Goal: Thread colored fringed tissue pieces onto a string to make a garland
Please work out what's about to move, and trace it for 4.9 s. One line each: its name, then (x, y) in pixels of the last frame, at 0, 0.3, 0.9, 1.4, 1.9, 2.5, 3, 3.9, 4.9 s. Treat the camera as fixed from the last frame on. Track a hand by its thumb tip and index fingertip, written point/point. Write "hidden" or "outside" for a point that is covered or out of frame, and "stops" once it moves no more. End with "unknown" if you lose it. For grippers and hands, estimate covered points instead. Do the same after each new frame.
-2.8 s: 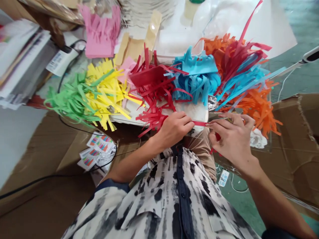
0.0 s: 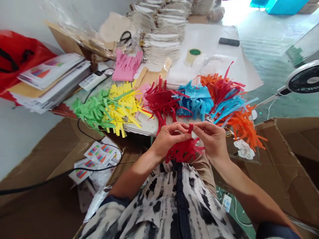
red fringed tissue tassel: (185, 146) (182, 144) (169, 135) (165, 132) (171, 135) (174, 136) (174, 135) (178, 136) (179, 136)
left hand: (194, 137)/(187, 136) (190, 136)/(183, 135) (172, 125)/(170, 121) (162, 120)/(165, 124) (173, 130)/(175, 132) (180, 131)/(183, 131) (181, 132)/(179, 124) (185, 134)/(182, 132) (187, 133)/(187, 134)
right hand: (191, 127)/(190, 127) (186, 128)/(186, 129) (178, 82)/(180, 80) (179, 75)/(178, 75) (176, 130)/(174, 126) (183, 129)/(181, 129) (185, 129)/(186, 126) (190, 131)/(189, 128) (190, 132)/(191, 131)

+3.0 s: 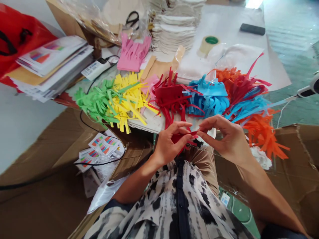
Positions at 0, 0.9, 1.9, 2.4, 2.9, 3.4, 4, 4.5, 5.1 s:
red fringed tissue tassel: (184, 138) (189, 140) (190, 140) (192, 140) (202, 134) (281, 57) (241, 85) stops
left hand: (194, 136)/(191, 126) (198, 139)/(194, 135) (200, 137)/(199, 137) (203, 139)/(201, 141) (205, 136)/(201, 141) (190, 123)/(191, 120) (181, 134)/(181, 134) (167, 130)/(167, 129) (142, 102)/(144, 102)
right hand: (199, 132)/(200, 129) (203, 136)/(204, 132) (204, 137)/(205, 136) (211, 134)/(211, 136) (217, 127)/(210, 128) (276, 87)/(271, 70) (204, 148)/(201, 147) (210, 67)/(209, 62) (157, 100)/(160, 101)

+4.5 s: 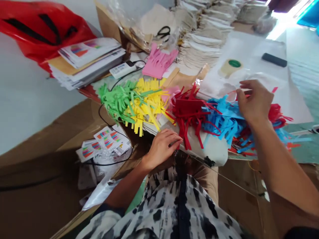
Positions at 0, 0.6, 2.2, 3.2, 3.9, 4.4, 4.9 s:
pink fringed tissue piece: (170, 94) (172, 97) (206, 120) (207, 135) (212, 145) (213, 147) (215, 157)
left hand: (183, 142)/(183, 141) (163, 109)/(164, 109) (146, 72)/(146, 74) (159, 71)/(161, 70) (215, 161)/(211, 152) (219, 159)/(214, 158) (219, 159)/(222, 159)
right hand: (237, 91)/(236, 86) (177, 110)/(179, 112) (227, 140)/(225, 137) (226, 156)/(224, 153) (233, 170)/(232, 171) (231, 175)/(229, 177) (233, 182)/(227, 183)

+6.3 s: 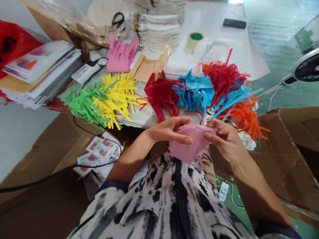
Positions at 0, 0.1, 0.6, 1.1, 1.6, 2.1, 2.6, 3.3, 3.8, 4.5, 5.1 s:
pink fringed tissue piece: (190, 141) (195, 144) (192, 128) (193, 130) (189, 127) (189, 126) (194, 128) (193, 125) (186, 125) (192, 124) (188, 124)
left hand: (195, 143)/(186, 133) (194, 144)/(186, 129) (185, 130)/(180, 107) (189, 137)/(193, 130) (183, 127)/(178, 131) (183, 123)/(177, 127) (185, 124)/(191, 122) (189, 137)/(194, 133) (176, 126)/(173, 127) (189, 130)/(188, 129) (179, 122)/(174, 125)
right hand: (203, 135)/(208, 135) (206, 129)/(211, 130) (198, 117)/(203, 116) (197, 140)/(197, 128) (198, 128)/(199, 131) (197, 125)/(201, 128) (197, 123)/(201, 126) (202, 139)/(196, 129) (200, 135)/(195, 130) (199, 130)/(195, 129) (198, 121)/(203, 127)

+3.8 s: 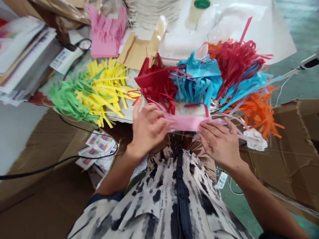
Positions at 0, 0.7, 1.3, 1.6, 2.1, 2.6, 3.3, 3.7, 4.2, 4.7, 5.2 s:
pink fringed tissue piece: (185, 123) (193, 122) (189, 121) (189, 120) (193, 121) (186, 120) (194, 120) (195, 119) (191, 118) (192, 118) (190, 119)
left hand: (174, 125)/(170, 126) (189, 128)/(189, 127) (178, 119)/(173, 122) (179, 116)/(172, 121) (188, 124)/(191, 124) (168, 116)/(170, 122) (189, 122)/(187, 121) (190, 122)/(187, 121) (182, 116)/(177, 116) (184, 115)/(186, 113) unknown
right hand: (201, 134)/(197, 128) (201, 128)/(197, 127) (200, 117)/(206, 123) (201, 118)/(206, 122) (202, 124)/(195, 123) (208, 129)/(202, 126) (201, 122)/(199, 122) (201, 121)/(200, 122) (204, 119)/(207, 121) (203, 118)/(203, 118) (213, 125)/(205, 123)

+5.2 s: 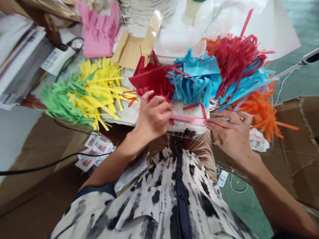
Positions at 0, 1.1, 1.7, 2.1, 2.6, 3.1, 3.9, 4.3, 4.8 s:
pink fringed tissue piece: (188, 119) (190, 119) (189, 119) (182, 127) (181, 138) (183, 156) (166, 148) (160, 138) (143, 117)
right hand: (212, 126)/(204, 124) (204, 119)/(205, 120) (200, 123)/(198, 125) (192, 125)/(189, 131) (189, 136)/(184, 139) (195, 144)/(190, 150) (176, 115)/(177, 119) (171, 105)/(172, 113) (169, 57)/(171, 56)

